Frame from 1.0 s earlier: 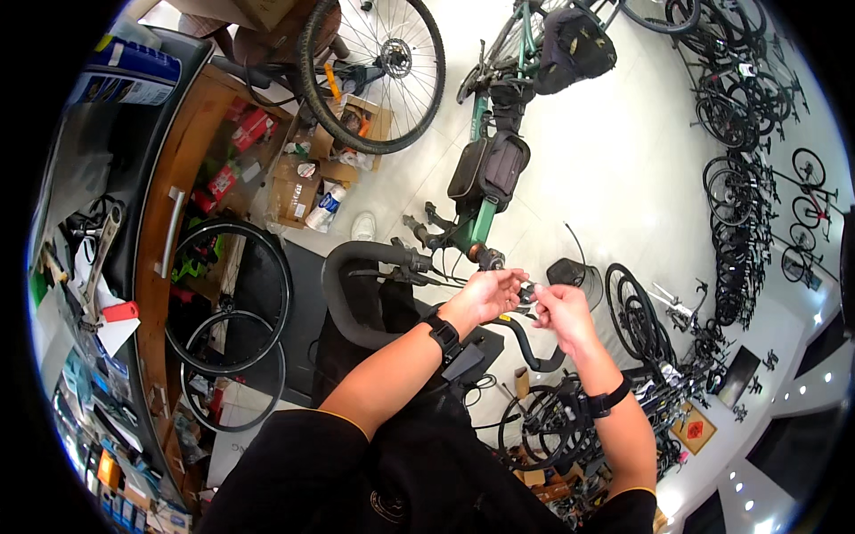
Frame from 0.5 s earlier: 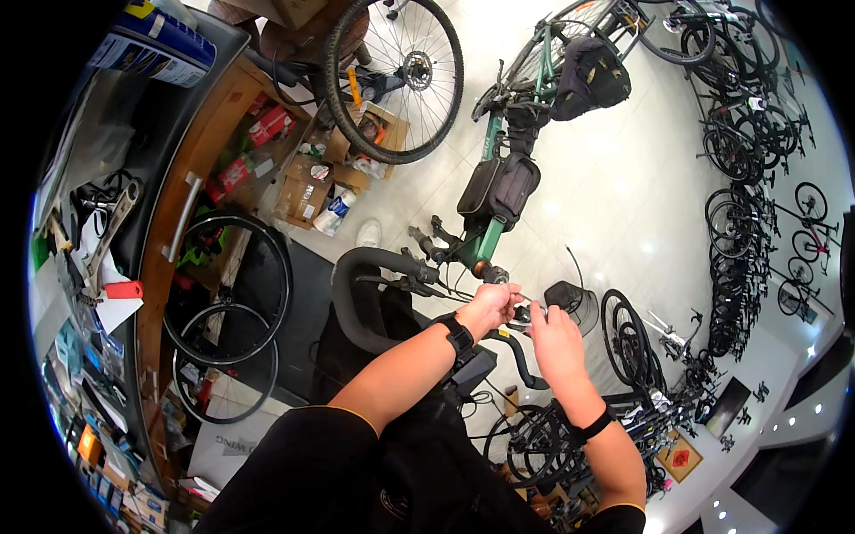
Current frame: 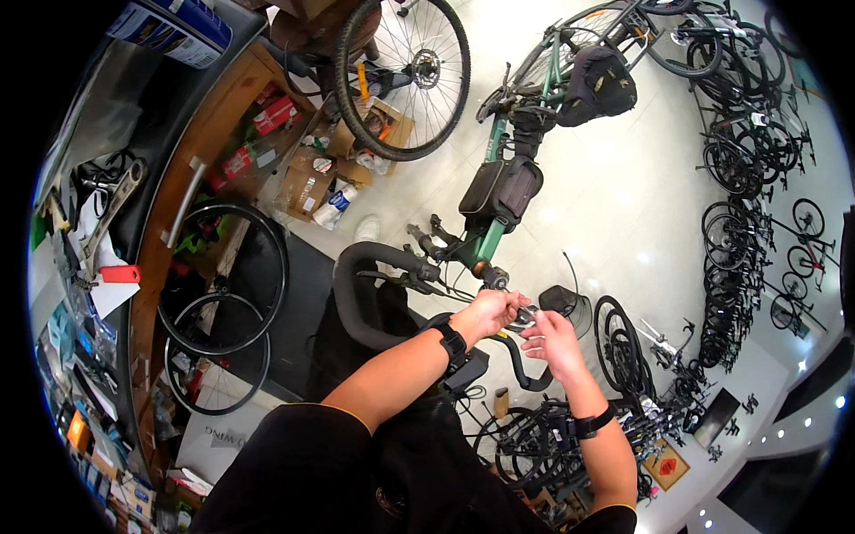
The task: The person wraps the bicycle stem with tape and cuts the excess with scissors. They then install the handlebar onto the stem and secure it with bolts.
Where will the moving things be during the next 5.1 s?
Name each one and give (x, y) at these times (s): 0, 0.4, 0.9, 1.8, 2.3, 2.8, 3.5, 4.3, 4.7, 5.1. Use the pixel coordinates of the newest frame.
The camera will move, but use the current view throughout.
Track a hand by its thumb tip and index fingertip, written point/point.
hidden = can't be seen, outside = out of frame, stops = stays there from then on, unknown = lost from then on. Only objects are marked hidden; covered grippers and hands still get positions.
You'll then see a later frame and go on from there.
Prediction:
silver hex key: (521, 318) (523, 307) (526, 305) (520, 300) (519, 296) (517, 286) (516, 268) (238, 427) (99, 325) hidden
black smartphone: hidden hidden hidden hidden hidden hidden (63, 214) (63, 214) (63, 214) (72, 171)
left hand: (517, 290)/(524, 295) (518, 281)/(512, 295) (519, 286)/(519, 294) (509, 283)/(514, 291) (474, 286)/(474, 282) (356, 284)/(333, 267) (357, 292)/(336, 260) (252, 435)/(268, 424) (114, 328)/(118, 334) (76, 213)/(67, 217)
right hand: (538, 313)/(530, 322) (532, 325)/(537, 312) (525, 328)/(541, 297) (541, 315)/(545, 312) (531, 311)/(541, 311) (532, 301)/(536, 297) (531, 274)/(534, 282) (300, 433)/(302, 427) (418, 341)/(418, 341) (461, 405)/(453, 415)

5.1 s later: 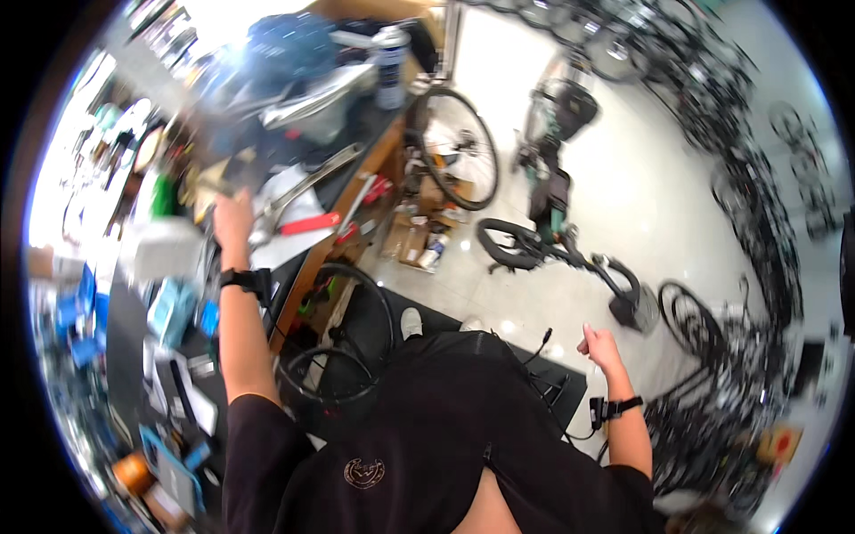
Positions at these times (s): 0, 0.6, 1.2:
black smartphone: (244, 159) (240, 146) (542, 255)
left hand: (247, 189)/(224, 197) (254, 152)/(244, 165) (510, 276)/(499, 219)
right hand: (584, 328)/(580, 348) (546, 441)/(542, 446) (589, 343)/(591, 334)

